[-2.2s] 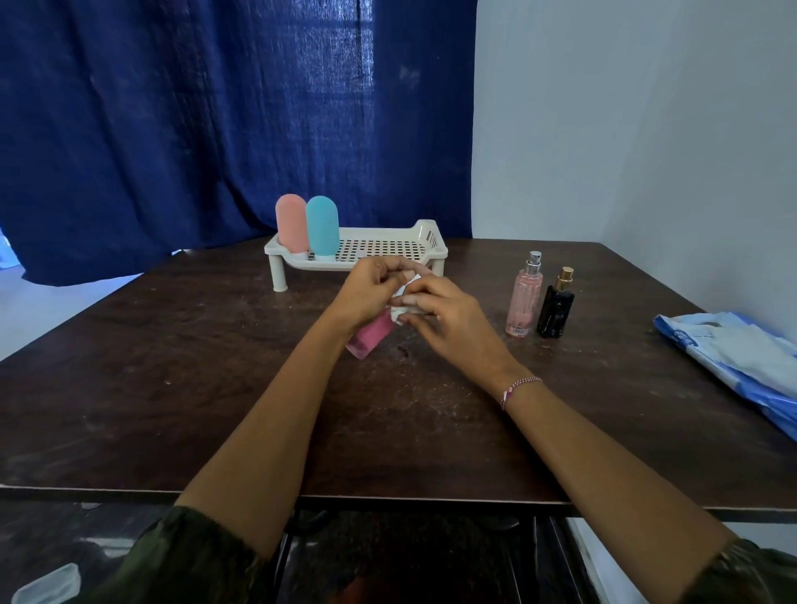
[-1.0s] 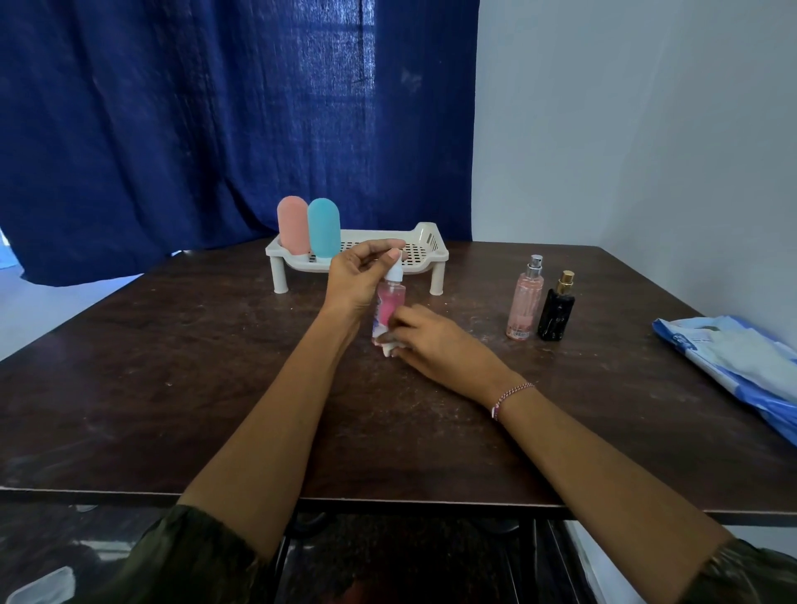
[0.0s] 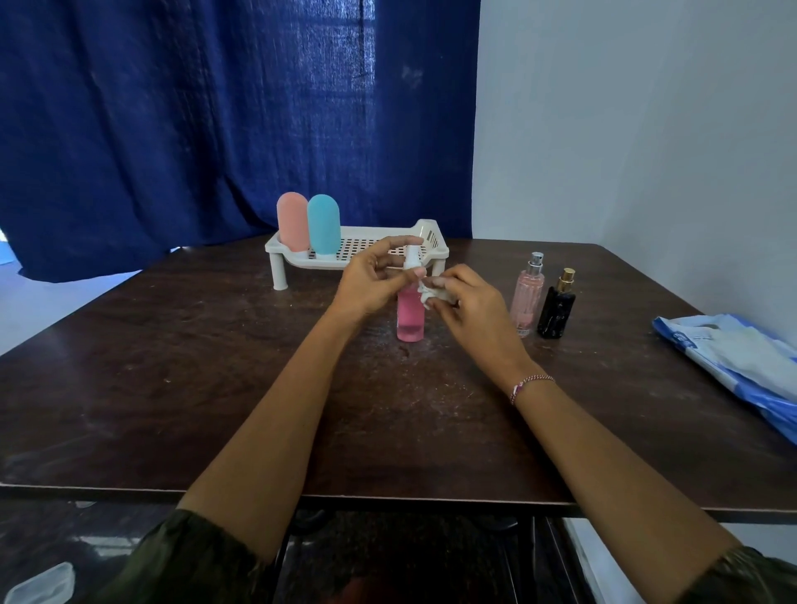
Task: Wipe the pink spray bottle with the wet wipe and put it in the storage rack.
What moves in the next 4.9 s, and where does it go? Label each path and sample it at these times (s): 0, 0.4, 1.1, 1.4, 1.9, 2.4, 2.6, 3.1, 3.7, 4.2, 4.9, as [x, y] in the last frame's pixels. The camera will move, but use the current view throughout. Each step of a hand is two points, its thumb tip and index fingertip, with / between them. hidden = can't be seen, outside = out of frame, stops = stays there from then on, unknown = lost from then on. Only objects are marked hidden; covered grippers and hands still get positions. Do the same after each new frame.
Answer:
pink spray bottle with white nozzle: [411, 303] [404, 294] [400, 267] [400, 267] [403, 266] [405, 269] [404, 263] [423, 268] [438, 298] [427, 268] [403, 261]
crumpled white wet wipe: [432, 293] [417, 309] [426, 286] [424, 285] [433, 280] [432, 273] [418, 288] [425, 285] [446, 268] [451, 288] [419, 337]
left hand: [422, 268]/[420, 239] [409, 288]/[398, 260] [391, 259]/[390, 255] [391, 257]/[391, 255] [394, 255]/[395, 253] [395, 253]/[399, 254] [394, 251]/[408, 248] [416, 255]/[432, 252] [447, 295]/[443, 273] [431, 275]/[421, 250] [412, 266]/[390, 246]
right hand: [434, 302]/[429, 275] [419, 320]/[411, 298] [428, 297]/[427, 275] [427, 295]/[425, 272] [432, 291]/[433, 270] [436, 283]/[435, 262] [423, 299]/[421, 278] [431, 286]/[431, 268] [452, 272]/[451, 261] [450, 283]/[450, 271] [423, 305]/[420, 306]

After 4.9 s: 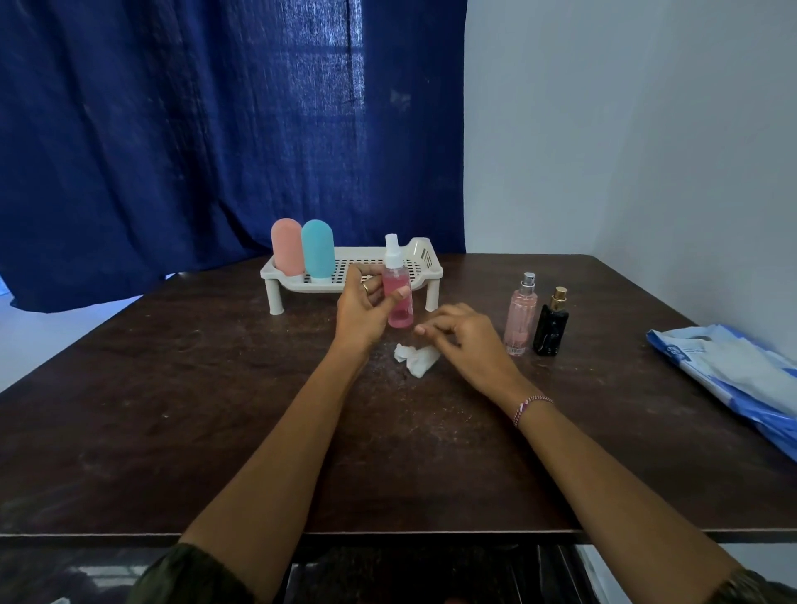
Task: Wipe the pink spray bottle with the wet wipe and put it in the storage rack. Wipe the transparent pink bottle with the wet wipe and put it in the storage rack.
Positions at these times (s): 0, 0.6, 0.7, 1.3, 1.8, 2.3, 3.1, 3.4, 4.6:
pink spray bottle with white nozzle: [397, 285] [391, 274] [387, 267] [355, 245] [353, 251] [351, 252] stops
transparent pink bottle with silver top: [521, 316] [521, 316] [521, 316] [521, 316] [521, 316] [521, 316] [521, 316] [521, 316] [448, 298]
left hand: [406, 289]/[384, 271] [392, 274]/[377, 263] [375, 267]/[374, 260] [354, 263]/[346, 247] [352, 265]/[344, 253] [352, 263]/[343, 254] [349, 250]/[356, 262] [399, 249]/[400, 246] [450, 284]/[446, 264]
right hand: [418, 328]/[416, 329] [387, 296]/[404, 270] [385, 289]/[399, 262] [364, 259]/[367, 238] [362, 254]/[362, 242] [364, 256]/[361, 242] [376, 249]/[374, 221] [421, 248]/[414, 223] [456, 267]/[453, 247]

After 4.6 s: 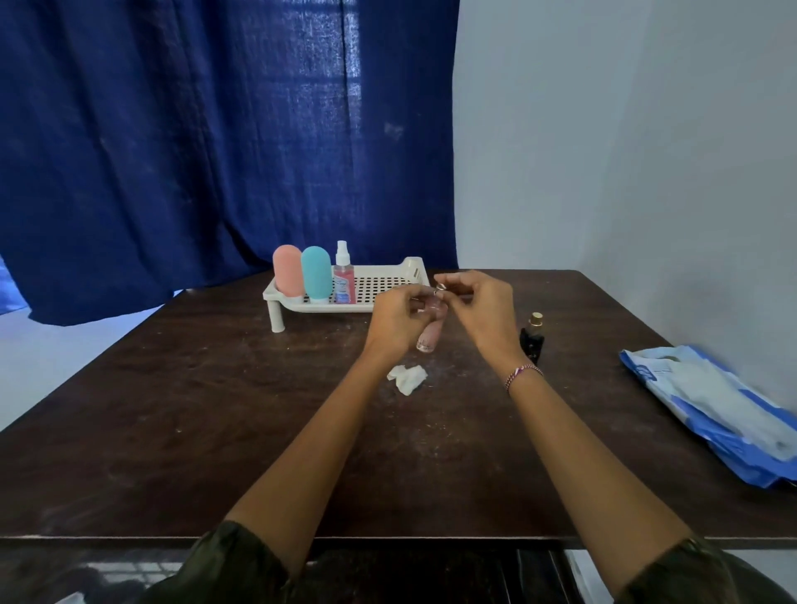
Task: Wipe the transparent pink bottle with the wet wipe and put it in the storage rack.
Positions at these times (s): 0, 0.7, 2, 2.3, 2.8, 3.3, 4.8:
crumpled white wet wipe: [407, 377] [400, 379] [392, 317] [393, 318] [397, 323] [397, 344] [405, 353]
transparent pink bottle with silver top: [432, 324] [386, 332] [391, 343] [392, 344] [393, 344] [398, 357] [403, 374]
left hand: [434, 311]/[432, 292] [392, 313]/[384, 290] [385, 303]/[390, 291] [389, 304]/[392, 293] [392, 305]/[392, 293] [391, 313]/[389, 304] [395, 339]/[395, 316]
right hand: [440, 296]/[437, 278] [400, 380]/[389, 355] [399, 330]/[390, 316] [399, 329]/[394, 316] [396, 337]/[392, 319] [399, 356]/[394, 336] [405, 365]/[401, 343]

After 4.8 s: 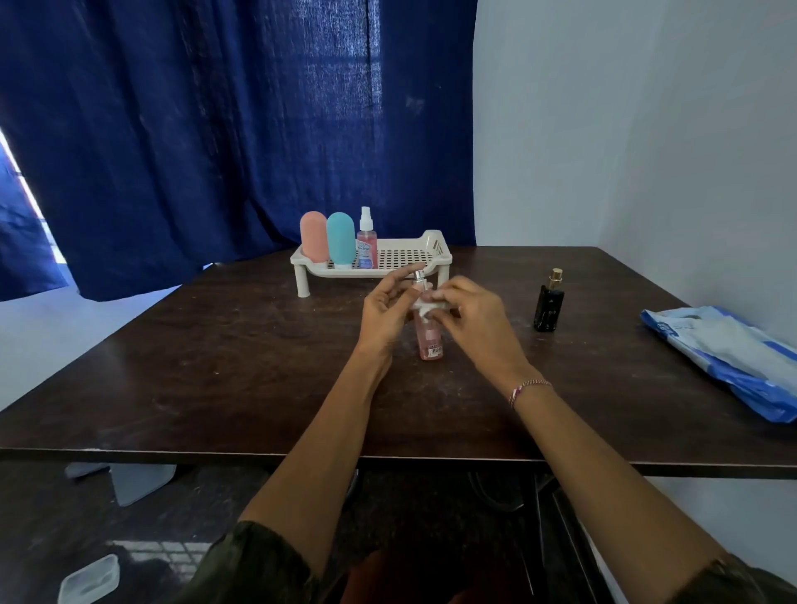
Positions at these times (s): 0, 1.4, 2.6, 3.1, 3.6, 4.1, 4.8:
crumpled white wet wipe: [428, 306] [421, 315] [419, 297] [424, 331] [418, 335] [419, 349] [411, 328]
right hand: [429, 312]/[425, 291] [429, 317]/[426, 301] [430, 304]/[427, 288] [432, 337]/[424, 320] [429, 337]/[423, 322] [429, 354]/[424, 346] [428, 340]/[420, 322]

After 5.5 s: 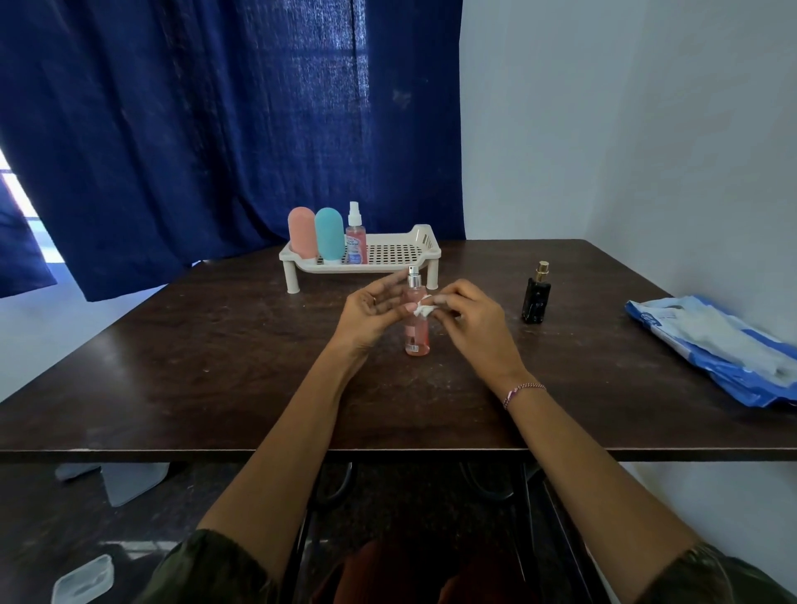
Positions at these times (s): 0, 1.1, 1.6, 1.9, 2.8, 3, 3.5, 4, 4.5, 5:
crumpled white wet wipe: [425, 308] [434, 297] [413, 341] [426, 304] [435, 302] [435, 298] [415, 334] [416, 325] [436, 295] [405, 334]
transparent pink bottle with silver top: [416, 316] [419, 318] [411, 306] [419, 320] [420, 324] [422, 326] [403, 303] [410, 307] [415, 320] [399, 297]
left hand: [414, 311]/[407, 274] [420, 315]/[418, 281] [409, 301]/[407, 279] [416, 303]/[423, 281] [414, 304]/[429, 290] [416, 308]/[431, 293] [392, 288]/[394, 277] [408, 299]/[408, 289] [415, 302]/[430, 301] [390, 287]/[405, 283]
right hand: [434, 311]/[429, 297] [439, 308]/[433, 290] [418, 342]/[410, 329] [434, 312]/[431, 295] [435, 308]/[436, 291] [438, 304]/[437, 287] [415, 340]/[411, 322] [418, 332]/[413, 313] [438, 302]/[439, 284] [412, 340]/[403, 322]

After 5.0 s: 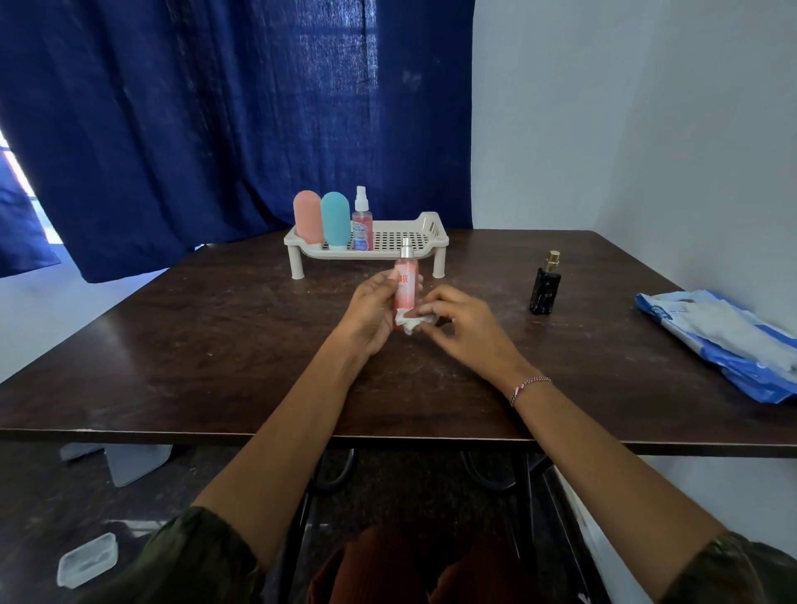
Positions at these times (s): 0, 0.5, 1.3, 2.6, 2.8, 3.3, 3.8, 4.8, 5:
crumpled white wet wipe: [412, 321] [426, 298] [439, 284] [398, 319] [401, 313] [446, 277] [444, 282] [433, 283] [447, 287]
transparent pink bottle with silver top: [406, 284] [415, 301] [420, 310] [399, 280] [401, 280] [422, 304] [417, 288] [414, 292] [426, 293]
left hand: [397, 273]/[413, 270] [409, 285]/[425, 286] [422, 289]/[439, 291] [390, 272]/[405, 267] [392, 271]/[410, 267] [424, 284]/[440, 276] [434, 296]/[422, 267] [420, 295]/[420, 269] [424, 299]/[429, 272]
right hand: [418, 328]/[410, 310] [439, 301]/[434, 282] [443, 289]/[444, 272] [413, 325]/[406, 312] [414, 319]/[407, 305] [451, 280]/[450, 265] [444, 282]/[443, 268] [451, 300]/[439, 274] [453, 290]/[448, 276]

